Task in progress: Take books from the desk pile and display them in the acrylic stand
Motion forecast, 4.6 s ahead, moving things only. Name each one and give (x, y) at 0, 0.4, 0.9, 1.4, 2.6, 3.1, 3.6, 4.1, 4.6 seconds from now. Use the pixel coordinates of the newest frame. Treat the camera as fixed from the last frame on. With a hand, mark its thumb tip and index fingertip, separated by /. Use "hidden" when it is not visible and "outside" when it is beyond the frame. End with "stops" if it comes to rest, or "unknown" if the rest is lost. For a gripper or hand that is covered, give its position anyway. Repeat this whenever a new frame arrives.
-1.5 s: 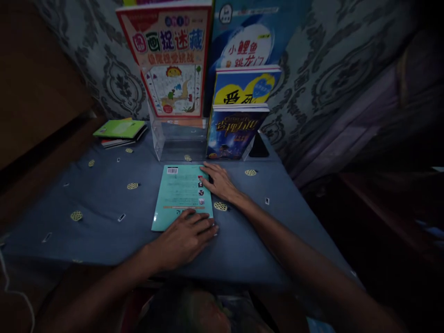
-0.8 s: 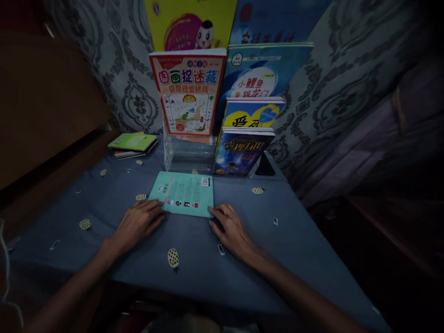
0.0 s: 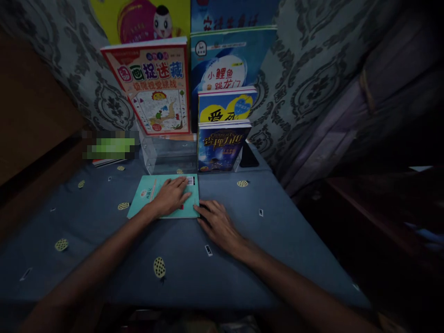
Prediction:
left hand: (190, 193)/(189, 181) (196, 191)/(197, 180) (151, 187)/(152, 179) (163, 188)/(166, 182) (175, 230)/(188, 214) (133, 223)/(142, 210) (130, 220)/(138, 216) (131, 223)/(140, 217) (175, 191)/(179, 182)
right hand: (200, 218)/(190, 207) (200, 218)/(191, 209) (200, 217)/(190, 207) (199, 218)/(191, 207) (199, 218)/(191, 204) (167, 208)/(161, 199) (136, 211)/(129, 201) (164, 204)/(165, 189) (180, 195)/(183, 181)

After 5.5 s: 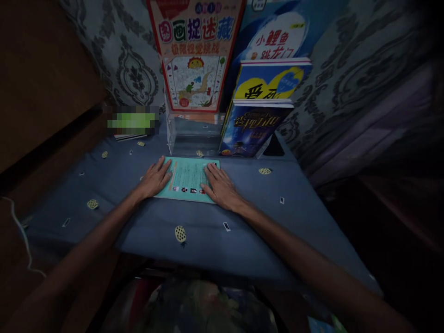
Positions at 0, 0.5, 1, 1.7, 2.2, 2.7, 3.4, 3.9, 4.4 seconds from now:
Journey to the West book with teal back: (186, 179) (191, 202) (187, 203) (184, 217) (209, 173) (199, 182) (194, 183) (190, 187) (189, 187)
left hand: (171, 172)/(170, 161) (170, 202)/(168, 184) (173, 185)/(170, 174) (141, 149)/(165, 169) (170, 139)/(183, 145) (170, 149)/(180, 154) (176, 156)/(174, 157) (191, 172)/(187, 169) (211, 193)/(210, 176)
right hand: (200, 184)/(201, 168) (202, 246)/(201, 209) (189, 237)/(191, 206) (195, 227)/(187, 200) (220, 177)/(209, 171) (213, 164)/(201, 173) (218, 163)/(205, 168) (223, 169)/(217, 168) (225, 170)/(219, 167)

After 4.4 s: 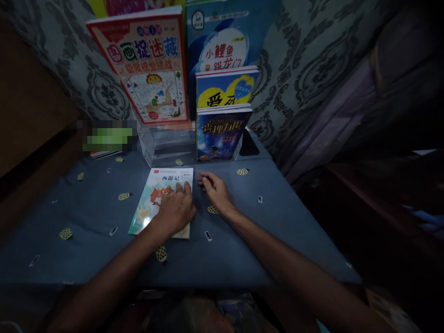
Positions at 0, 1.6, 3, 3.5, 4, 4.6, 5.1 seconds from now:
Journey to the West book with teal back: (164, 201) (166, 202) (112, 25) (138, 56) (145, 56) (148, 79) (150, 79)
left hand: (190, 203)/(188, 185) (147, 170)/(150, 171) (74, 42)/(73, 29) (105, 61)/(103, 49) (113, 53)/(108, 43) (111, 66)/(96, 22) (113, 62)/(92, 27)
right hand: (201, 177)/(196, 175) (190, 189)/(189, 180) (171, 28)/(163, 16) (176, 56)/(171, 44) (176, 49)/(177, 43) (186, 40)/(173, 30) (181, 34)/(172, 30)

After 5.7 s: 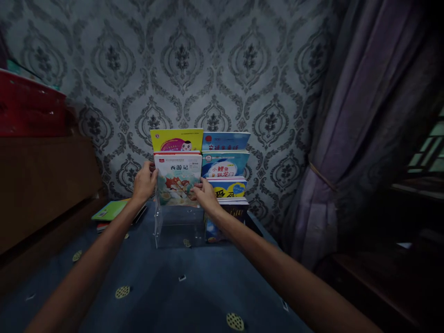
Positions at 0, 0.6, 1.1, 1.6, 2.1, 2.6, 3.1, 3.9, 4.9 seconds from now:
small green book with guitarist cover: (114, 211) (114, 211) (114, 211) (114, 211) (114, 211) (114, 211) (114, 211) (115, 211) (109, 265)
left hand: (156, 170)/(156, 167) (156, 170)/(156, 167) (155, 170)/(156, 168) (158, 169)/(158, 168) (177, 160)/(179, 149) (176, 160)/(174, 153) (162, 176)/(162, 156) (139, 221)/(134, 210) (123, 290)/(125, 282)
right hand: (192, 188)/(194, 176) (189, 191)/(196, 176) (188, 192)/(196, 179) (189, 195)/(195, 180) (189, 196)/(195, 181) (187, 197)/(194, 181) (190, 239)/(187, 222) (188, 261)/(186, 252) (189, 265)/(182, 258)

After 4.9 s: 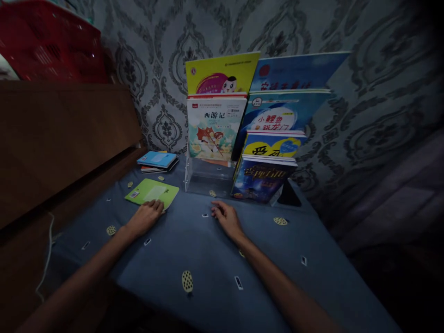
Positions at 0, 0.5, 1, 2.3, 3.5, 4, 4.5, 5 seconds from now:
small green book with guitarist cover: (152, 194) (180, 230) (184, 230) (184, 246) (204, 229) (199, 228) stops
left hand: (162, 212)/(163, 208) (221, 268)/(221, 252) (179, 230)/(182, 209) (180, 270)/(189, 244) (188, 217)/(188, 210) (213, 212)/(217, 206) (216, 212)/(224, 207) (217, 220)/(226, 216)
right hand: (214, 209)/(208, 203) (205, 219)/(197, 213) (203, 222)/(195, 215) (207, 237)/(206, 233) (221, 231)/(219, 222) (220, 231)/(215, 226) stops

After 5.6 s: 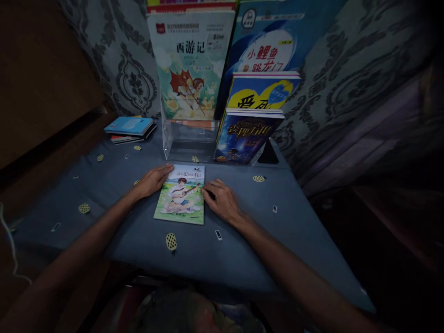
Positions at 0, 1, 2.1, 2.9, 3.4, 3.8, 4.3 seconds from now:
left hand: (170, 175)/(175, 168) (169, 175)/(175, 168) (202, 245)/(218, 222) (182, 178)/(188, 167) (178, 172)/(186, 165) (175, 165)/(183, 159) (181, 178)/(185, 168)
right hand: (204, 190)/(201, 195) (186, 187)/(184, 174) (197, 176)/(194, 165) (187, 201)/(178, 188) (160, 219)/(147, 213) (177, 186)/(169, 178) (190, 193)/(193, 176)

